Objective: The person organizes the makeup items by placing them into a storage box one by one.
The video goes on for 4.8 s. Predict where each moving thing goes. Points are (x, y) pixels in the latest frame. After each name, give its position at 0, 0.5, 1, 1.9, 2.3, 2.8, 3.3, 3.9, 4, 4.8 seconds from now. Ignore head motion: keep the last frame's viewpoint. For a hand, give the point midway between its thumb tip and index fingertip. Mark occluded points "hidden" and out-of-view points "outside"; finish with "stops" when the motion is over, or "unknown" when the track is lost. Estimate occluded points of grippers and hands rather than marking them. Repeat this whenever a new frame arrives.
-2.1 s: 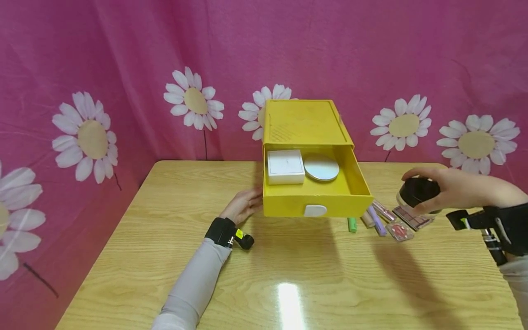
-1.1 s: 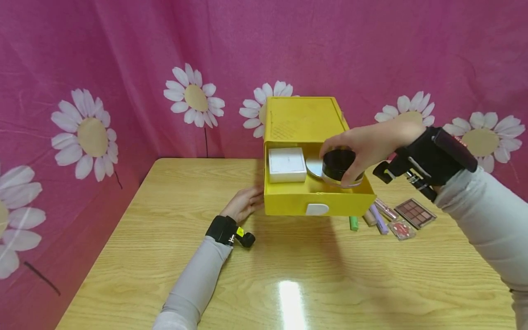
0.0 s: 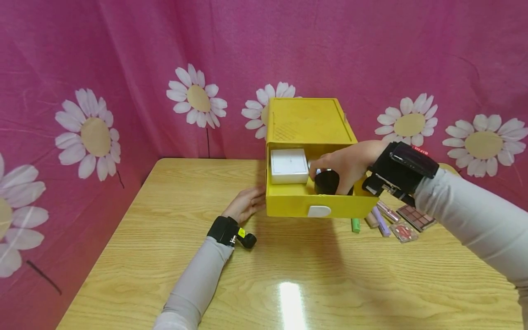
right hand: (324, 192) (320, 190) (319, 192) (318, 189) (314, 164) (315, 169) (316, 212) (313, 212) (314, 211) (315, 206)

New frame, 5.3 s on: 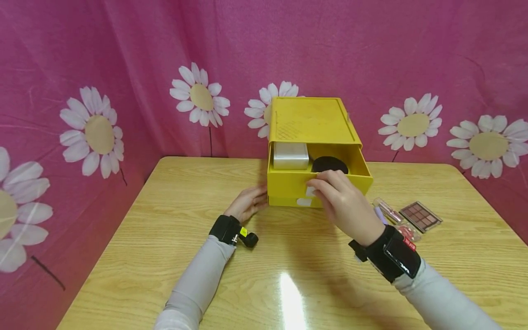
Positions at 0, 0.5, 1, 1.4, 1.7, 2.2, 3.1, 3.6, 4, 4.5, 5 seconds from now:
yellow drawer with white handle: (318, 171) (316, 162) (314, 156) stops
right hand: (312, 189) (311, 171) (310, 161) (311, 157) (311, 157) (307, 160) (305, 183) (307, 180) (307, 181) (308, 189) (307, 199)

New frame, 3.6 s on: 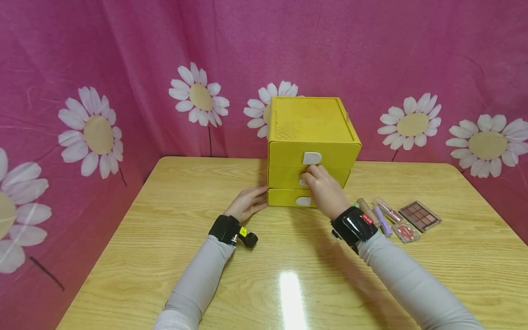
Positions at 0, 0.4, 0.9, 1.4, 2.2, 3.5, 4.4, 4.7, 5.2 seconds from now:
yellow drawer with white handle: (309, 178) (309, 178) (309, 183) (310, 188) (312, 197) (313, 204) stops
right hand: (307, 180) (307, 181) (307, 189) (307, 199) (309, 219) (310, 235) (303, 238) (335, 209) (390, 195)

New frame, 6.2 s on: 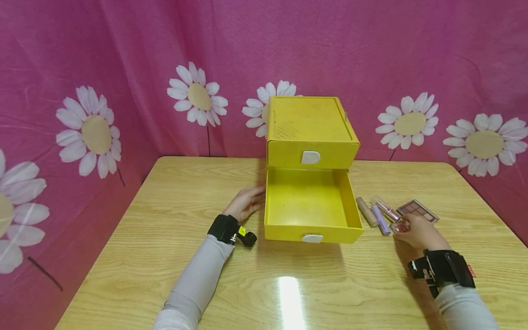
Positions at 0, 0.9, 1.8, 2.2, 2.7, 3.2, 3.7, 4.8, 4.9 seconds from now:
small square pink blush compact: (402, 227) (406, 210) (318, 183) (291, 191) (281, 191) stops
right hand: (396, 225) (400, 211) (317, 187) (291, 191) (280, 193) (279, 195) (279, 193) (369, 172) (383, 170)

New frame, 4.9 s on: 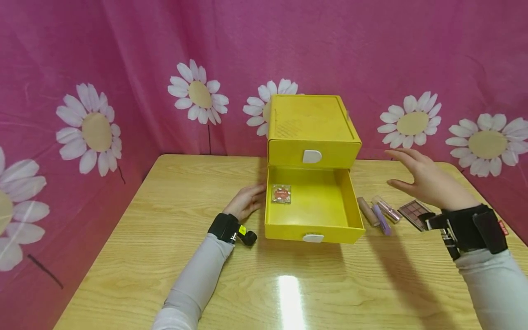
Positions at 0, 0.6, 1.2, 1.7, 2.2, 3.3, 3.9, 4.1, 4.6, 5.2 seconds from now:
brown eyeshadow palette: (417, 215) (417, 215) (416, 213) (417, 212) (422, 210) (363, 189) (324, 193) (319, 194) (313, 195) (312, 197)
right hand: (384, 170) (408, 196) (407, 210) (409, 210) (414, 206) (356, 191) (321, 193) (316, 193) (310, 193) (310, 197)

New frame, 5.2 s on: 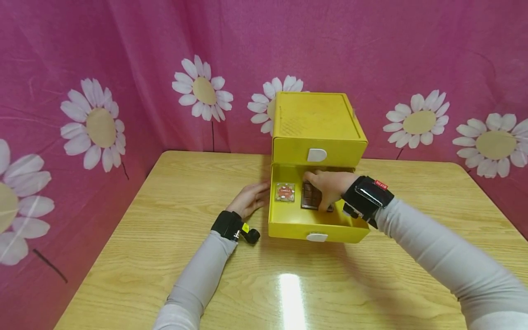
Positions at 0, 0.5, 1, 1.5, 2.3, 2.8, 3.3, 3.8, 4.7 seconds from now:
yellow drawer with white handle: (317, 203) (317, 203) (317, 203) (317, 203) (316, 204) (316, 204) (317, 200) (316, 191) (313, 179)
right hand: (314, 196) (313, 195) (311, 187) (313, 214) (314, 237) (315, 236) (313, 228) (313, 208) (309, 182)

